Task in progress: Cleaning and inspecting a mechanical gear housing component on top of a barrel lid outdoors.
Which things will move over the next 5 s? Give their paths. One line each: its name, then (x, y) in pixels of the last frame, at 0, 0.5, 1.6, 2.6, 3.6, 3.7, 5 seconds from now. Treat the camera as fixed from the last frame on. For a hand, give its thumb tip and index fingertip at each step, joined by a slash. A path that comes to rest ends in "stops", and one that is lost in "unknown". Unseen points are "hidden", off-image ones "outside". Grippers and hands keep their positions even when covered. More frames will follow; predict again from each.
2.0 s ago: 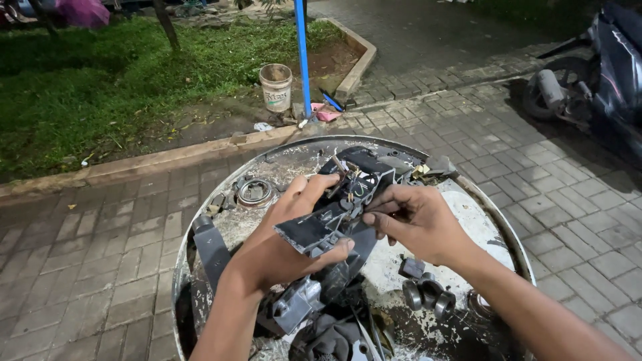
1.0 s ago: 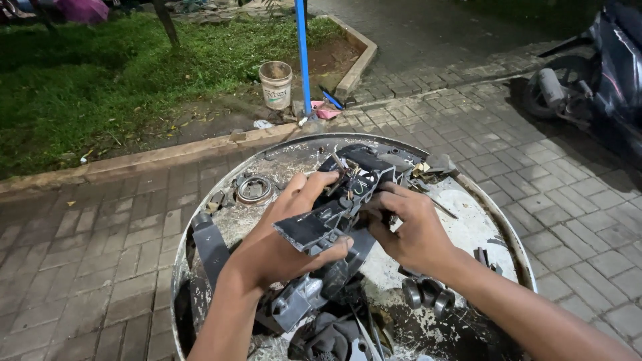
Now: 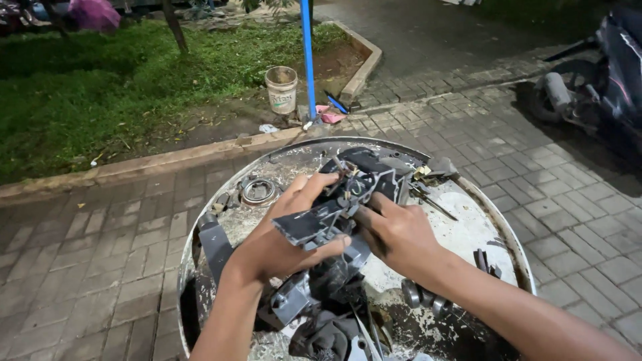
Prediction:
small dark rag: (368, 234) (374, 233) (367, 233) (374, 219) stops
right hand: (362, 227)/(355, 214) (372, 234)/(363, 230) (375, 236)/(356, 216) (364, 219)/(375, 225) (363, 223)/(368, 229) (362, 227)/(365, 231) (365, 222)/(356, 225)

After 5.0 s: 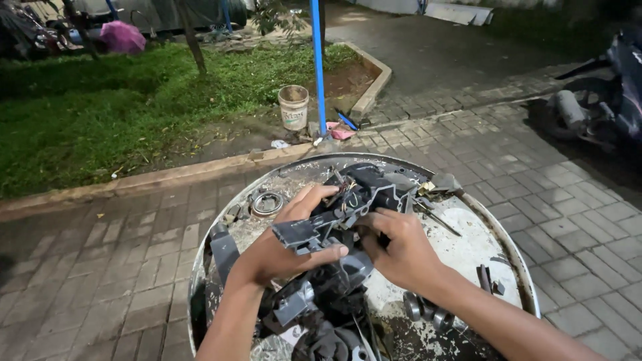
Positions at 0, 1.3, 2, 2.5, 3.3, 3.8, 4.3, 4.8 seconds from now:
right hand: (367, 234)/(358, 237) (368, 233)/(364, 242) (362, 231)/(364, 240) (367, 240)/(350, 234) (366, 240)/(358, 242) (368, 234)/(364, 240) (367, 234)/(372, 247) (371, 236)/(370, 245)

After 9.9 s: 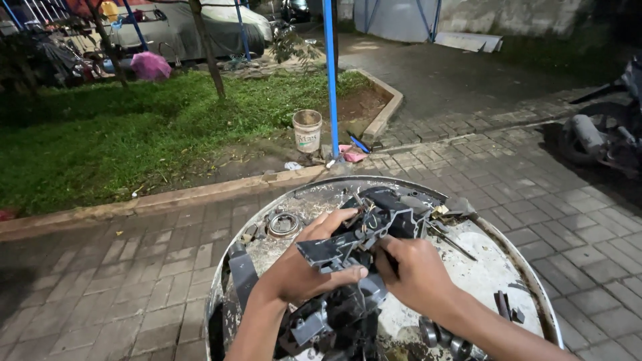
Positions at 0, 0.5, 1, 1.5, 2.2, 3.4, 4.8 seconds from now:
small dark rag: (387, 260) (394, 252) (407, 251) (392, 258) (398, 263) (392, 258) (394, 254)
right hand: (384, 254)/(384, 267) (383, 252)/(381, 264) (394, 251)/(388, 253) (385, 251)/(394, 262) (386, 264)/(378, 263) (385, 255)/(375, 257) (383, 253)/(382, 260)

